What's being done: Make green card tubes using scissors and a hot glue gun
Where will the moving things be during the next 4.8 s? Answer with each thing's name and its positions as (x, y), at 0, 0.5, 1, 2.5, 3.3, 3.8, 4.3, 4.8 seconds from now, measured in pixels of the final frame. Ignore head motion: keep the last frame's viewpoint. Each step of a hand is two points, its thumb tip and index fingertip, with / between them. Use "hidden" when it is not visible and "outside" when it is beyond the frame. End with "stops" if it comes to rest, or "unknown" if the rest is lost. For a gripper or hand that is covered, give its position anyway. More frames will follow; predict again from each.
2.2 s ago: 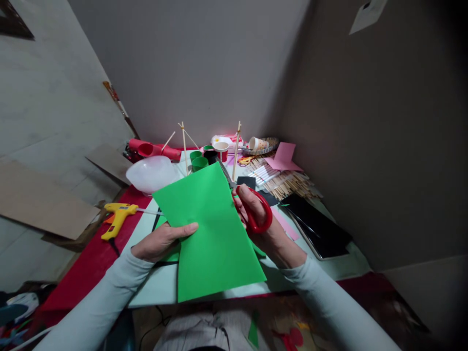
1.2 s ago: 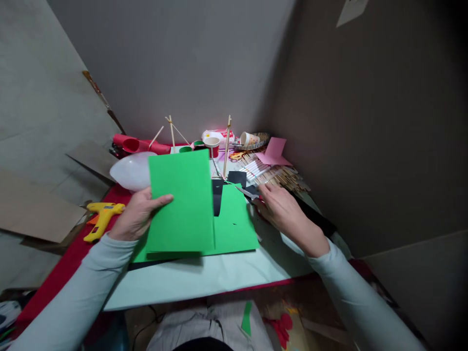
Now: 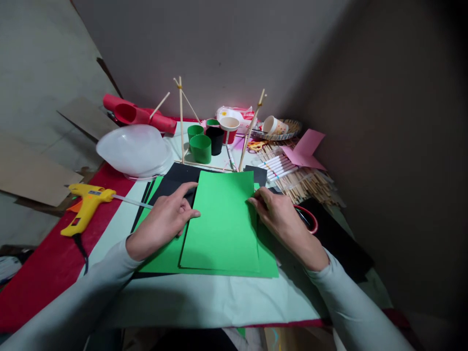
green card sheet: (222, 220) (221, 227) (224, 228) (216, 222) (216, 218) (222, 219) (219, 230) (217, 232)
left hand: (202, 211)/(201, 188) (207, 230)/(211, 220) (216, 242)/(237, 236) (204, 243)/(215, 256) (214, 210)/(210, 197) (213, 214)/(215, 203) (202, 202)/(210, 196) (212, 205)/(201, 195)
right hand: (251, 201)/(254, 205) (250, 201)/(248, 200) (229, 194)/(227, 185) (236, 232)/(226, 225) (258, 205)/(267, 178) (247, 216)/(239, 213) (253, 215)/(240, 215) unknown

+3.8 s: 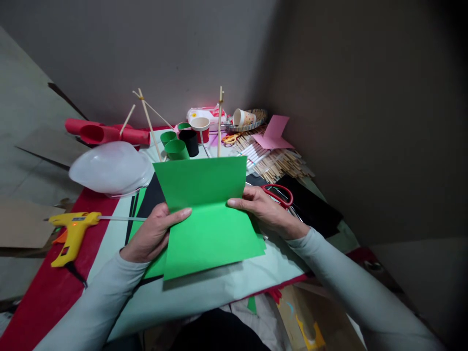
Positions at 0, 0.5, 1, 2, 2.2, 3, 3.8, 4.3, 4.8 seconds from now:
green card sheet: (206, 212) (205, 222) (204, 224) (194, 235) (194, 239) (184, 197) (142, 182) (167, 190) (178, 213)
green card tube: (176, 150) (176, 150) (176, 150) (176, 150) (176, 150) (176, 150) (176, 151) (199, 144) (189, 175)
left hand: (196, 209)/(198, 200) (183, 201)/(192, 194) (193, 201)/(184, 196) (186, 202)/(179, 204) (183, 201)/(174, 207) (184, 198)/(187, 191) (136, 179)/(146, 178) (159, 185)/(167, 178) (174, 198)/(171, 178)

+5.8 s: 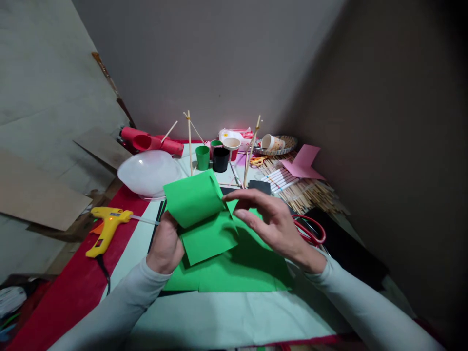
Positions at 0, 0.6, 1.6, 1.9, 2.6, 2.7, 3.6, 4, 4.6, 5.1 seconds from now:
green card sheet: (208, 235) (204, 239) (199, 238) (202, 236) (208, 230) (208, 230) (204, 216) (234, 201) (234, 204) (224, 216)
green card tube: (195, 200) (197, 200) (194, 199) (202, 186) (216, 163) (216, 163) (216, 168) stops
left hand: (187, 200)/(193, 198) (196, 201)/(202, 191) (196, 202)/(193, 183) unknown
right hand: (232, 214)/(225, 201) (232, 230)/(206, 226) (225, 254)/(211, 231) (228, 238)/(225, 189) (223, 162)/(212, 149) (221, 163)/(209, 151) (235, 265)/(229, 197) (258, 201)/(256, 216) (260, 205)/(255, 194) (253, 214)/(247, 207)

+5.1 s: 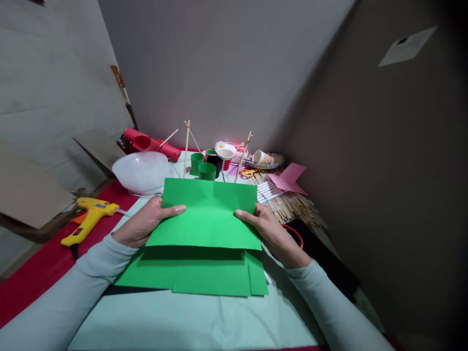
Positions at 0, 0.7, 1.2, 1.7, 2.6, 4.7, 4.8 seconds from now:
green card sheet: (208, 214) (208, 206) (209, 211) (209, 214) (203, 202) (211, 192) (212, 193)
left hand: (193, 208)/(191, 201) (189, 207)/(194, 198) (189, 212)/(193, 197) (182, 210)/(182, 203) (179, 202)/(181, 194) (184, 202)/(179, 198) (187, 201)/(179, 198)
right hand: (235, 214)/(231, 209) (240, 206)/(234, 204) (237, 219)/(229, 208) (243, 216)/(240, 211) (237, 213)/(241, 213) (247, 198)/(249, 206) (246, 198)/(249, 207)

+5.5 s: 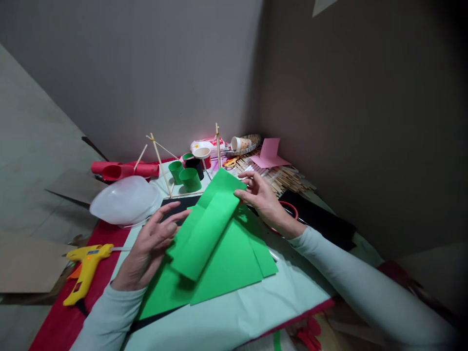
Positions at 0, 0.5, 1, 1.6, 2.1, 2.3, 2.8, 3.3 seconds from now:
green card sheet: (206, 224) (210, 258) (216, 249) (223, 247) (220, 255) (221, 255) (227, 267) (225, 272)
left hand: (184, 223)/(181, 203) (218, 247)/(216, 225) (224, 239)/(212, 217) (235, 248)/(221, 226) (237, 255)/(233, 251) (241, 256)/(238, 254) (246, 268)/(249, 270) (245, 276)/(252, 275)
right hand: (235, 192)/(239, 179) (225, 212)/(222, 193) (223, 202)/(223, 208) (225, 203)/(225, 205) (222, 202)/(212, 198) (220, 201)/(212, 200) (222, 196)/(215, 201) (216, 202)/(207, 203)

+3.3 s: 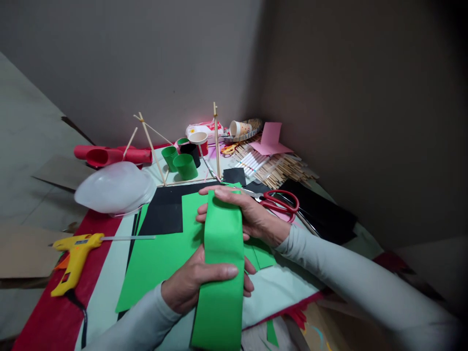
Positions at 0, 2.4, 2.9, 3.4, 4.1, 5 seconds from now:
green card sheet: (222, 265) (201, 237) (199, 240) (196, 244) (188, 242) (207, 255)
green card tube: (185, 166) (180, 213) (176, 210) (188, 152) (174, 168) (174, 168)
left hand: (243, 270)/(249, 266) (176, 224)/(171, 215) unknown
right hand: (212, 190)/(201, 192) (198, 217)/(198, 212) (203, 214)/(201, 209) (201, 155)/(200, 154) (183, 167)/(178, 161) (195, 236)/(217, 242)

